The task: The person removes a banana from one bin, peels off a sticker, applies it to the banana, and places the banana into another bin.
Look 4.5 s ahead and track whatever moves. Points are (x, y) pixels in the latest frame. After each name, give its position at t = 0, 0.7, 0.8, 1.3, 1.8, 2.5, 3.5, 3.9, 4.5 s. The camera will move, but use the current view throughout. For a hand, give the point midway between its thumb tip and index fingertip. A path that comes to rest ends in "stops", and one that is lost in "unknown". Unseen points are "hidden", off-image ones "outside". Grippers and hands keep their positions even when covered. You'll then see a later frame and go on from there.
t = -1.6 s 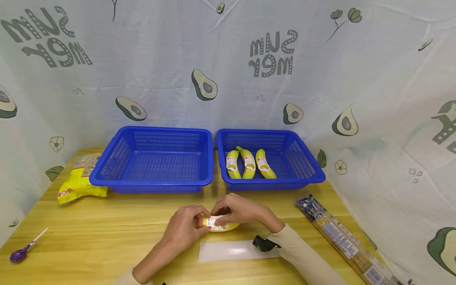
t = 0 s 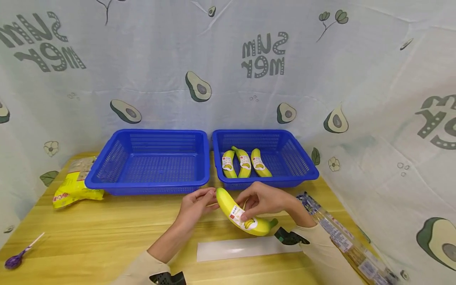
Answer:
yellow banana with sticker: (242, 217) (247, 198) (248, 196) (251, 175) (255, 157) (261, 147) (269, 152) (269, 156) (269, 159)
left hand: (223, 192) (227, 181) stops
right hand: (246, 217) (253, 196) (254, 193) (258, 172) (260, 151) (266, 139) (277, 146) (277, 151) (279, 154)

